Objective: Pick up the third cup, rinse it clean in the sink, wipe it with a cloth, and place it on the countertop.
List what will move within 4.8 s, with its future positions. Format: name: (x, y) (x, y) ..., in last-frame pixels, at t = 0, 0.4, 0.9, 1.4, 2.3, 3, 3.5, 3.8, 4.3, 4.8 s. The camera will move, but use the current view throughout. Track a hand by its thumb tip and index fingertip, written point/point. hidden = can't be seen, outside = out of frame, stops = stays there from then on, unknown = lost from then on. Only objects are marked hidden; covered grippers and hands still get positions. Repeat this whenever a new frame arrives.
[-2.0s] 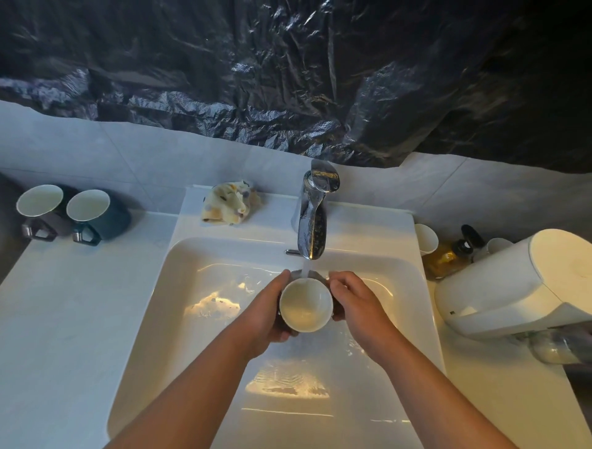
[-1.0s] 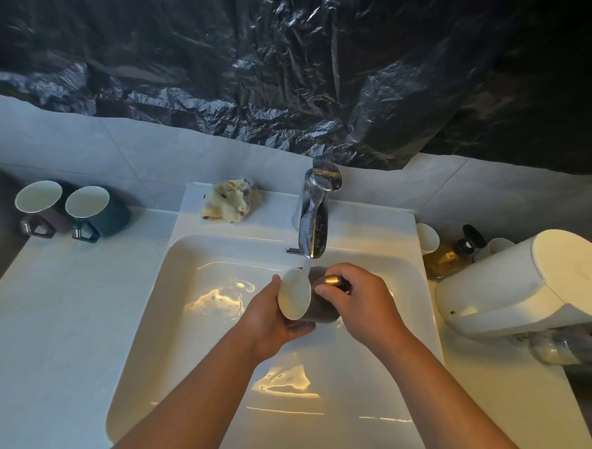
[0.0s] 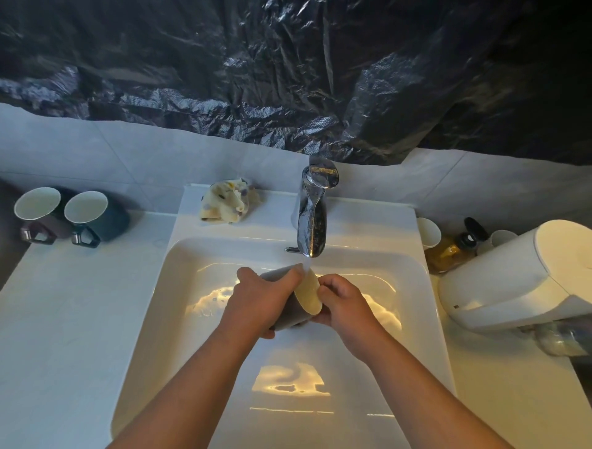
gray-brown mug with white interior: (291, 296) (285, 296) (300, 299) (308, 300) (296, 306) (290, 311) (291, 319) (289, 327) (256, 332) (176, 303)
chrome faucet lever: (323, 173) (323, 173) (323, 173) (323, 173) (323, 170) (322, 186) stops
left hand: (303, 263)/(262, 275) (296, 267)/(255, 275) (284, 273)/(297, 284) (296, 270)/(305, 287) (291, 289)/(287, 286) (293, 321)/(280, 278) (303, 349)/(286, 275) (311, 351)/(278, 274) (256, 333)/(257, 293) (159, 322)/(158, 266)
right hand: (318, 288)/(308, 288) (309, 289)/(301, 290) (327, 277)/(317, 287) (330, 288)/(335, 299) (320, 201)/(321, 148) (339, 303)/(322, 308) (338, 310)/(320, 315) (339, 310)/(319, 310) (305, 282)/(280, 287) (227, 242)/(222, 267)

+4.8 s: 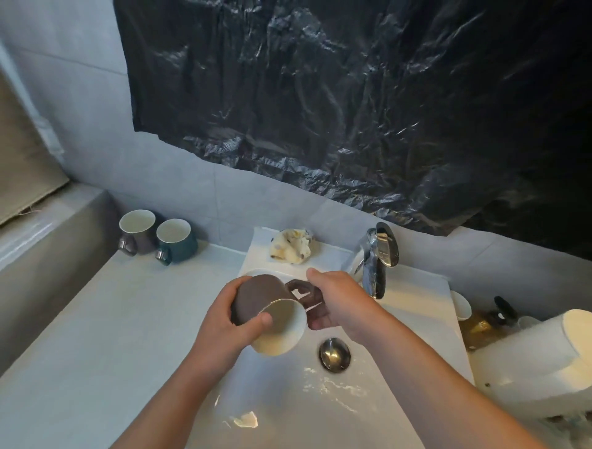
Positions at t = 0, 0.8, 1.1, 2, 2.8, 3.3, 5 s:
gray-brown mug with white interior: (269, 313) (243, 304) (265, 334) (339, 366) (354, 391) (379, 424) (378, 430)
pale yellow patterned cloth: (291, 246) (284, 255) (317, 331) (370, 380) (378, 435) hidden outside
left hand: (272, 320)/(264, 280) (230, 292)/(236, 285) (252, 319)/(257, 311) (325, 343)/(344, 354) (360, 404)/(366, 360) (386, 444)/(388, 387) (387, 447)/(395, 401)
right hand: (309, 273)/(299, 294) (284, 262)/(289, 271) (315, 328)/(318, 333) (381, 401)/(373, 353) outside/(343, 415) unknown

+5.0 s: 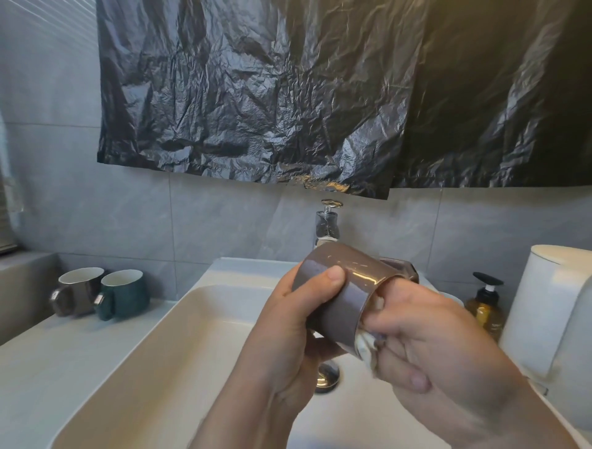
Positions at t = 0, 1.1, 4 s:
gray-brown mug with white interior: (346, 296) (327, 284) (350, 280)
pale yellow patterned cloth: (367, 344) (358, 331) (334, 359)
left hand: (351, 283)/(359, 268) (330, 268)/(335, 259) (326, 263)/(339, 251)
right hand: (359, 362)/(312, 322) (358, 309)/(316, 295) (281, 300)/(260, 295)

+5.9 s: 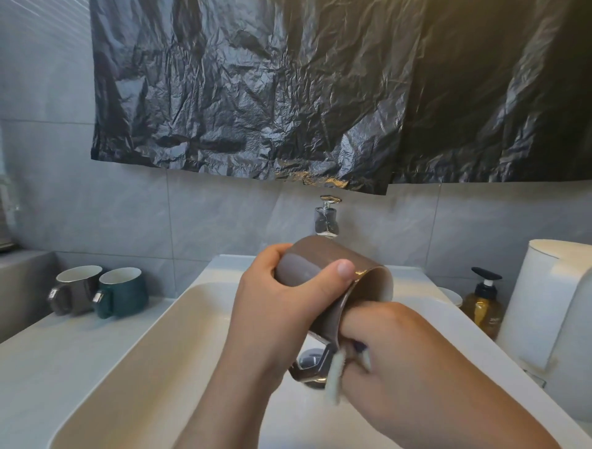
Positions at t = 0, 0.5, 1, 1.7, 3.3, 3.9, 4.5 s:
gray-brown mug with white interior: (333, 285) (322, 279) (332, 266) (331, 272) (330, 281) (337, 263) (325, 286)
pale yellow patterned cloth: (337, 370) (357, 359) (351, 356) (336, 335) (349, 336) (333, 354) (342, 343)
left hand: (353, 272)/(326, 253) (334, 273)/(326, 245) (342, 279)/(311, 217) (355, 281)/(324, 248) (291, 261)/(331, 254) (318, 252)/(329, 256) (328, 268)/(329, 265)
right hand: (337, 341)/(339, 346) (332, 350)/(273, 274) (322, 337)/(301, 308) (331, 338)/(295, 308) (368, 366)/(342, 350) (374, 376)/(279, 292) (337, 314)/(319, 323)

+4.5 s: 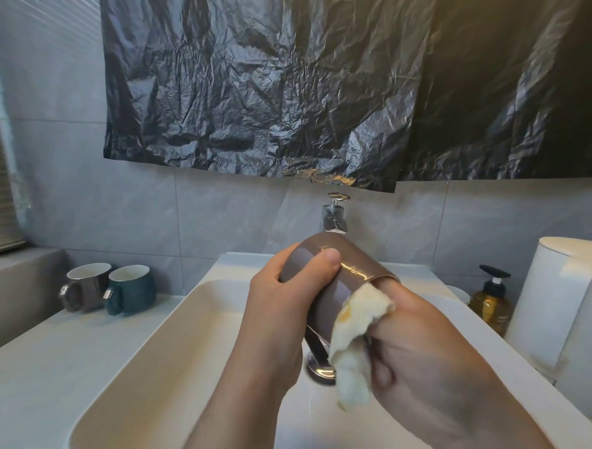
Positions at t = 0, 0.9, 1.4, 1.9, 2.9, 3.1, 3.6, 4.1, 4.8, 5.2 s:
gray-brown mug with white interior: (339, 282) (351, 294) (330, 281) (337, 290) (344, 281) (356, 294) (356, 289) (347, 291) (335, 288) (334, 291)
pale yellow patterned cloth: (356, 338) (377, 340) (366, 318) (383, 277) (379, 314) (383, 321) (397, 343) (382, 361) (377, 259) (362, 344)
left hand: (342, 264)/(341, 261) (347, 273)/(360, 287) (325, 254)/(336, 273) (353, 259)/(353, 278) (343, 256)/(353, 267) (355, 279)/(358, 262) (351, 274)/(343, 232) (345, 277)/(350, 264) (326, 258)/(341, 257) (334, 262)/(342, 259)
right hand: (351, 310)/(334, 318) (363, 300)/(360, 321) (356, 329)/(321, 300) (363, 280)/(376, 257) (370, 277)/(381, 275) (351, 293)/(347, 299) (353, 277)/(330, 251) (348, 325)/(329, 330) (386, 282)/(363, 286) (340, 308)/(322, 317)

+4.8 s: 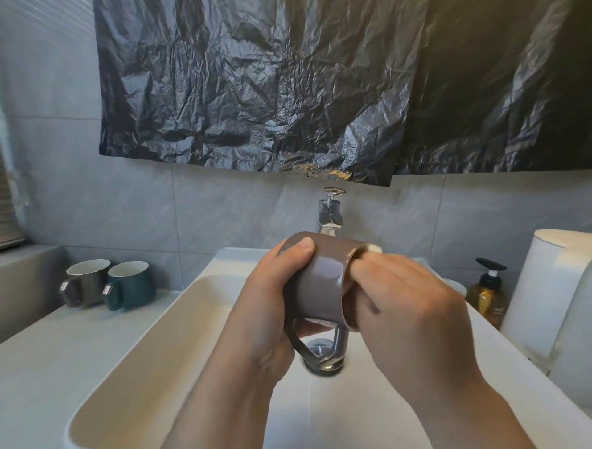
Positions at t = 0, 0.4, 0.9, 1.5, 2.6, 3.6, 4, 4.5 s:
gray-brown mug with white interior: (327, 280) (326, 282) (339, 295) (306, 289) (180, 257) (215, 221) (167, 243) (49, 238)
pale yellow patterned cloth: (369, 251) (354, 333) (361, 301) (327, 298) (256, 241) (264, 244) stops
left hand: (318, 250)/(334, 249) (325, 254)/(334, 251) (348, 272)/(351, 265) (292, 255)/(310, 268) (153, 244)/(181, 243) (145, 194)/(213, 219) (111, 175)/(155, 238) (19, 212)/(49, 236)
right hand: (378, 274)/(356, 278) (333, 299)/(314, 309) (348, 309)/(369, 332) (324, 300)/(315, 294) (263, 247)/(262, 246) (274, 196)/(212, 205) (240, 218)/(168, 256) (101, 218)/(75, 235)

